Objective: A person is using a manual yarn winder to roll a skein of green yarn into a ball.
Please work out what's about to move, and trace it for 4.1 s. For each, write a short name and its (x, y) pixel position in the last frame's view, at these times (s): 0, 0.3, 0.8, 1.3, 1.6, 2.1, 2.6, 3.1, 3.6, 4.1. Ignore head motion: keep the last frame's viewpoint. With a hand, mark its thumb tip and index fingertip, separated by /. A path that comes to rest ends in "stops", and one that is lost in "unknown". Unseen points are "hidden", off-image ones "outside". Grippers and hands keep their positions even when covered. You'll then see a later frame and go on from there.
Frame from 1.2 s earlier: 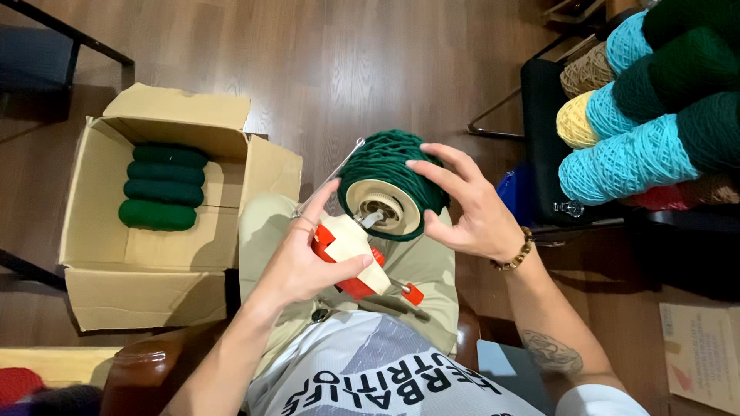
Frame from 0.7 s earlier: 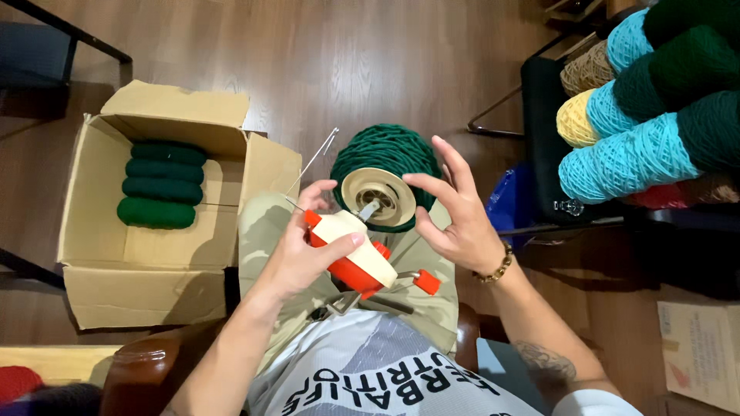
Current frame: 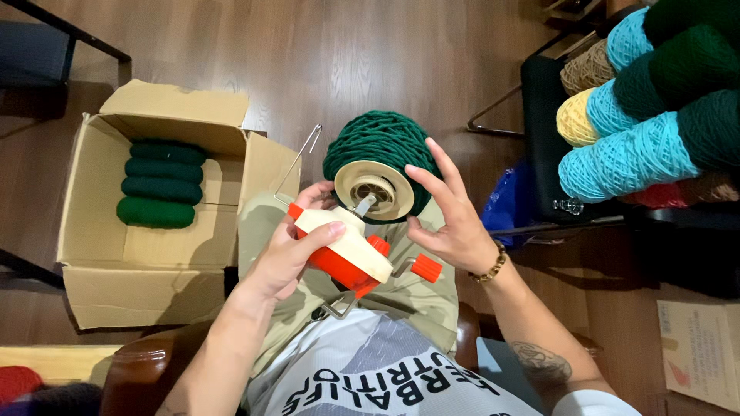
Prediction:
red and cream yarn winder: (349, 244) (349, 242) (357, 249) (356, 253) (355, 254) (366, 267) (375, 286) (364, 293) (318, 277) (328, 267)
dark green wound yarn ball: (379, 153) (379, 155) (387, 174) (392, 178) (393, 179) (393, 211) (400, 242) (396, 247) (406, 260) (417, 257)
left hand: (344, 229)/(334, 186) (340, 224)/(333, 189) (359, 236)/(346, 205) (356, 237)/(350, 204) (356, 235)/(352, 203) (372, 245)/(362, 230) (378, 263)/(374, 258) (363, 265)/(362, 263) (306, 251)/(322, 252) (299, 250)/(343, 238)
right hand: (411, 216)/(404, 167) (410, 221)/(401, 167) (381, 236)/(357, 190) (397, 244)/(368, 186) (401, 239)/(370, 186) (397, 266)/(380, 205) (402, 295)/(390, 222) (403, 299)/(387, 235) (410, 297)/(395, 232) (425, 246)/(440, 209)

